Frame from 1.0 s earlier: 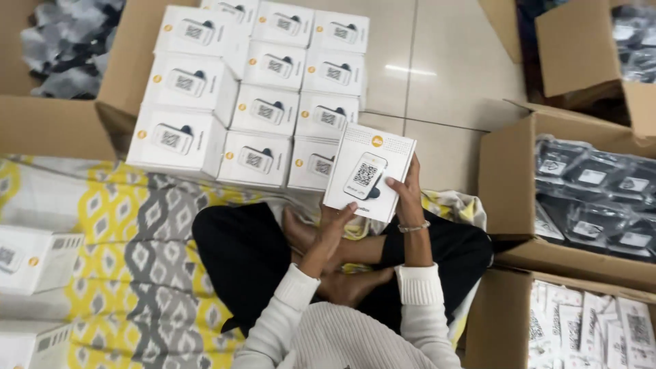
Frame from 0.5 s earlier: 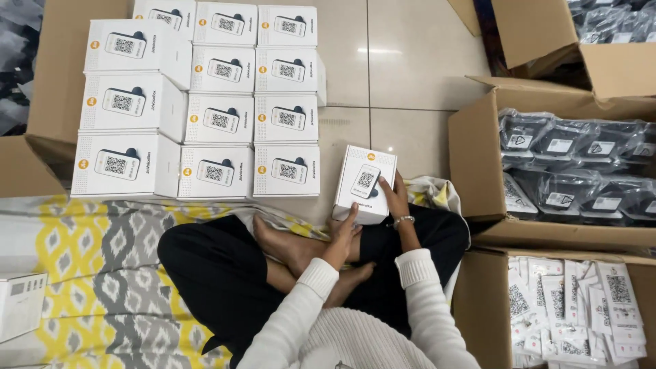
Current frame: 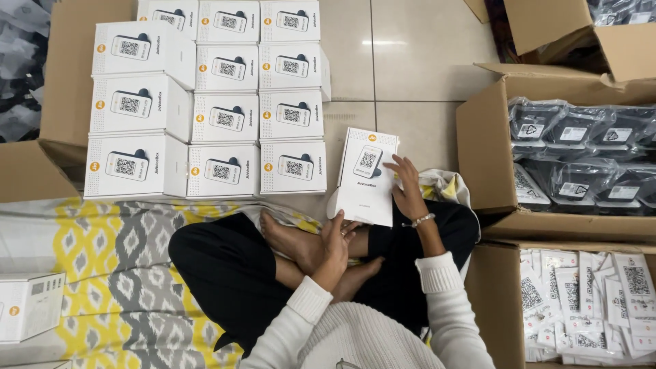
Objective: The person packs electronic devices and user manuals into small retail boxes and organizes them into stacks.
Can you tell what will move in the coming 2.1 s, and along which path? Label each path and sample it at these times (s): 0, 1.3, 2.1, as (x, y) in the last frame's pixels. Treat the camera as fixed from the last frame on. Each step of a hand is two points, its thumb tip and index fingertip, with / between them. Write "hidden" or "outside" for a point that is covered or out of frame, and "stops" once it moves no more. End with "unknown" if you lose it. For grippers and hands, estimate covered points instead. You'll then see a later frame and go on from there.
left hand: (341, 213)/(345, 213) (356, 200)/(359, 168) (360, 213)/(362, 203)
right hand: (394, 186)/(390, 163) (409, 169)/(408, 163) (382, 176)/(369, 152)

